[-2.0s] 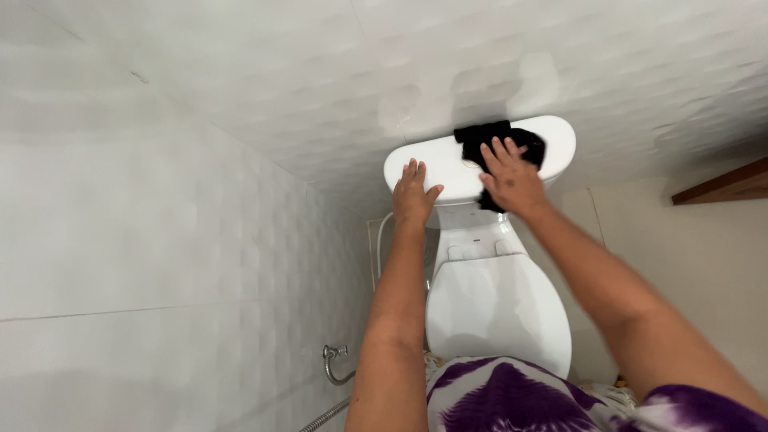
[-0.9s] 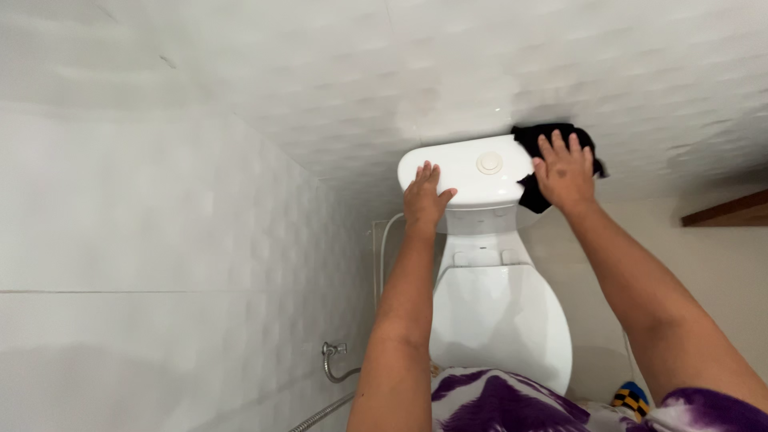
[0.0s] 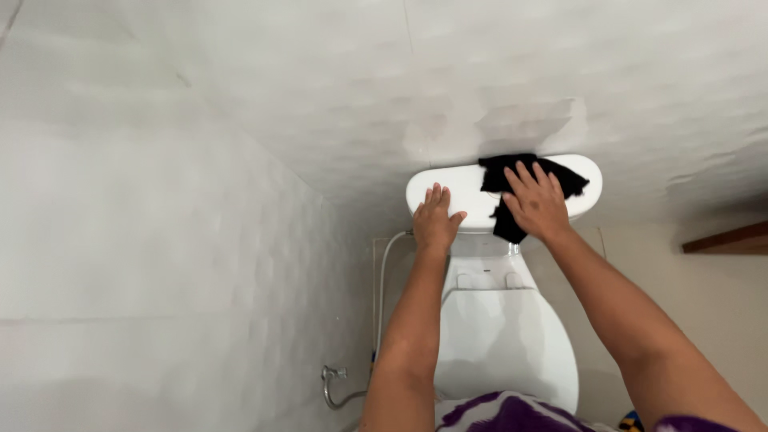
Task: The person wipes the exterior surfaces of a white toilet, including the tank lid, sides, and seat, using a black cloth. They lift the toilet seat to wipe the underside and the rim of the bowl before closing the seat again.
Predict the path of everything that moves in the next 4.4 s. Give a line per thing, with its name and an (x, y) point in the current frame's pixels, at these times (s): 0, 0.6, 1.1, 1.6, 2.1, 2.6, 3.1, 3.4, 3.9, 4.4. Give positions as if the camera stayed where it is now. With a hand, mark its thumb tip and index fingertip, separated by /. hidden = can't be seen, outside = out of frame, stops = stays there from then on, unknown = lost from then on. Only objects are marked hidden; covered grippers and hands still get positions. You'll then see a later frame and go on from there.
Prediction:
black cloth: (527, 187) (533, 195) (533, 192) (520, 178) (474, 198) (425, 193) (431, 188) (458, 177) (515, 176) (453, 201)
left hand: (463, 213)/(444, 187) (462, 217)/(445, 192) (461, 211)/(445, 186) (452, 225)/(421, 210) (464, 316)/(434, 316) (450, 290)/(423, 294) (482, 295)/(456, 298) (513, 304)/(484, 306) (557, 310)/(523, 310) (516, 301)/(487, 306)
right hand: (504, 194)/(508, 167) (514, 202)/(517, 173) (515, 218)/(513, 188) (518, 208)/(503, 175) (493, 227)/(459, 210) (425, 223)/(399, 213) (434, 206)/(406, 190) (471, 194)/(447, 175) (538, 210)/(503, 180) (474, 226)/(439, 219)

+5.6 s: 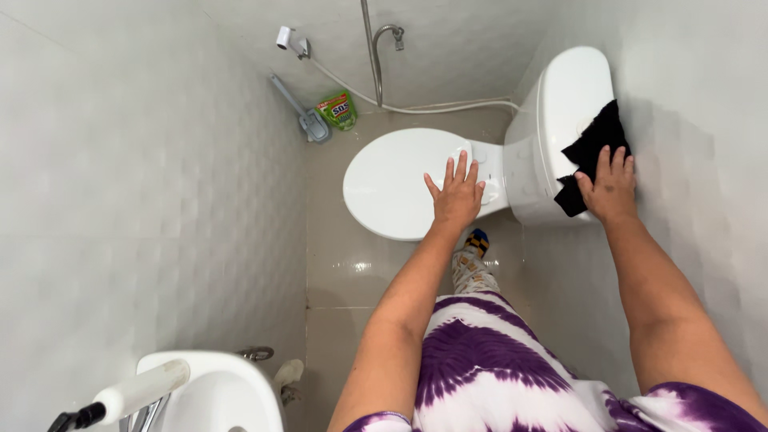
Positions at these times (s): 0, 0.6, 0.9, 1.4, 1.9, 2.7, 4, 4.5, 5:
black cloth: (596, 156) (580, 150) (567, 104) (578, 88) (592, 167) (569, 120) (588, 174) (561, 114) (573, 87)
left hand: (481, 184)/(475, 163) (475, 188)/(468, 167) (478, 162)/(469, 144) (482, 154)/(473, 137) (478, 200)/(471, 180) (478, 169)/(471, 151) (479, 205)/(474, 184) (480, 169)/(472, 151) (483, 158)/(473, 142)
right hand: (576, 175)/(607, 146) (545, 181)/(559, 145) (532, 134)/(541, 99) (559, 98)/(573, 72) (571, 184)/(602, 157) (537, 141)/(548, 108) (548, 200)/(566, 163) (528, 144)/(531, 109) (533, 101)/(559, 66)

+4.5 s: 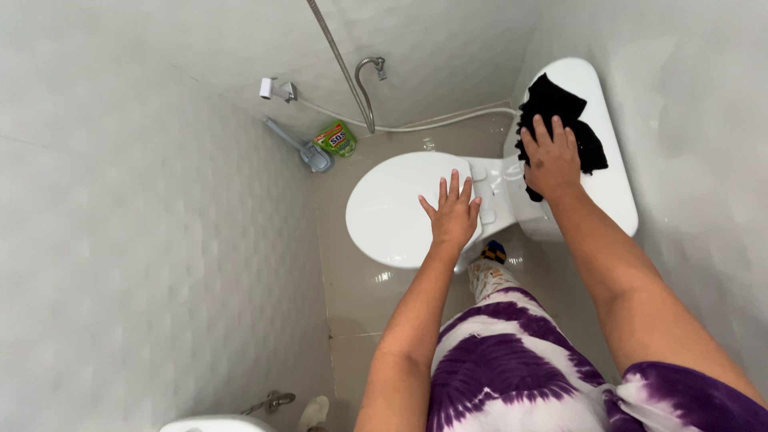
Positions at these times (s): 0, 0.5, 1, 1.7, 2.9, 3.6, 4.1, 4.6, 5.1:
black cloth: (557, 130) (566, 99) (568, 150) (564, 127) (504, 203) (494, 174) (506, 196) (467, 194) (453, 221)
left hand: (477, 199)/(468, 180) (480, 186)/(469, 168) (465, 234)/(456, 214) (452, 219)/(443, 201) (468, 225)/(452, 186) (467, 225)/(451, 186) (470, 218)/(450, 178) (405, 215)/(390, 201) (371, 213)/(358, 204)
right hand: (527, 164)/(524, 128) (527, 119)/(549, 79) (542, 191)/(535, 153) (541, 161)/(533, 134) (490, 219)/(497, 201) (492, 189)/(481, 170) (503, 216)/(499, 202) (447, 218)/(463, 189) (452, 238)/(447, 216)

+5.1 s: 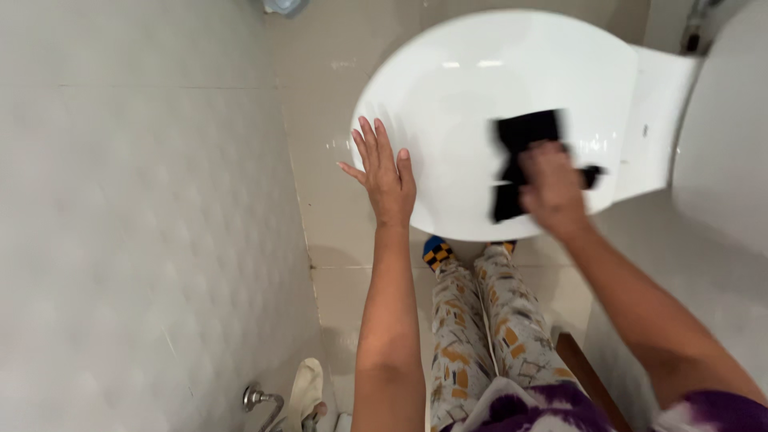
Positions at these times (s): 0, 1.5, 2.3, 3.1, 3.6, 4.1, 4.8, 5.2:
black cloth: (536, 162) (518, 82) (559, 114) (524, 178) (605, 153) (522, 207) outside outside
white oval toilet seat lid: (494, 125) (494, 125) (494, 125) (494, 125) (494, 125) (478, 127) (603, 147) (735, 145)
left hand: (404, 147)/(378, 122) (359, 190)/(338, 166) (408, 195)/(384, 168) (374, 181)/(356, 178) (362, 175)/(350, 177) (334, 192)/(341, 177) (568, 198)/(557, 182) outside
right hand: (527, 191)/(527, 152) (483, 117)/(503, 65) (523, 135)/(551, 96) (497, 202)/(505, 170) (590, 163)/(621, 125) (500, 224)/(504, 196) outside outside

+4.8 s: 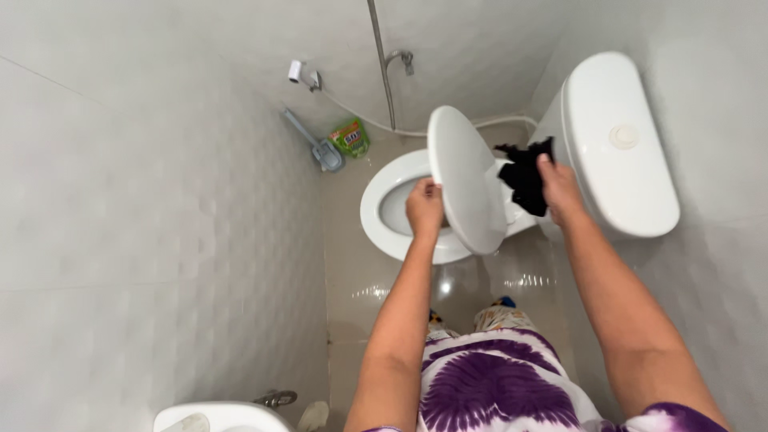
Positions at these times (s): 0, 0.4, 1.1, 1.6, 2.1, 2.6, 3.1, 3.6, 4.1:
black cloth: (527, 175) (630, 156) (640, 150) (576, 156) (568, 121) (516, 151) (524, 161) (582, 149) (563, 170)
white oval toilet seat lid: (466, 180) (511, 170) (537, 168) (552, 170) stops
left hand: (439, 185)/(436, 183) (533, 165)/(528, 163) (584, 163)/(578, 159) (476, 192)/(479, 183) (450, 187)/(453, 179) (452, 174)/(455, 167) (452, 188)/(455, 181) (468, 204)/(472, 194) (466, 203)/(468, 192)
right hand: (543, 156)/(530, 165) (659, 132)/(638, 135) (666, 130)/(649, 139) (566, 164)/(563, 138) (558, 146)/(563, 114) (509, 165)/(508, 144) (518, 180)/(517, 160) (576, 187)/(576, 144) (544, 203)/(550, 156)

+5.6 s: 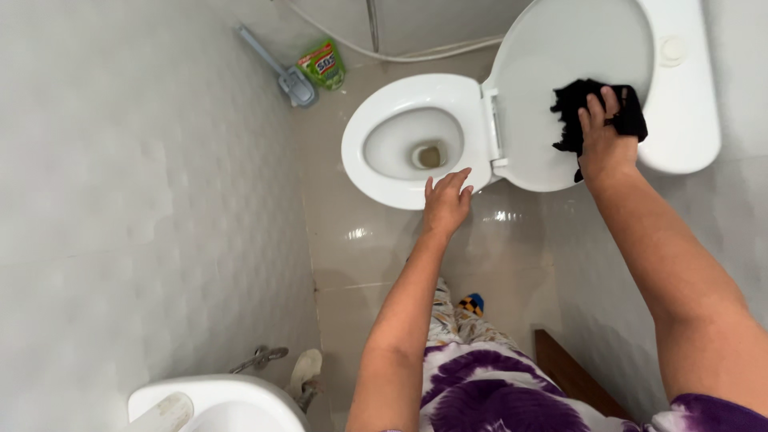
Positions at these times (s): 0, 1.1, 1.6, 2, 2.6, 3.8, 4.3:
black cloth: (598, 120) (518, 128) (491, 148) (485, 106) (389, 115) (486, 158) (448, 91)
left hand: (470, 188)/(469, 168) (430, 150)/(428, 137) (423, 153)/(422, 142) (408, 151)/(406, 140) (343, 163)/(333, 153) (395, 172)/(389, 158) (354, 160)/(345, 148)
right hand: (584, 151)/(582, 104) (506, 142)/(509, 135) (478, 169)/(479, 141) (469, 127)/(472, 99) (374, 133)/(370, 109) (471, 177)/(479, 151) (425, 97)/(430, 78)

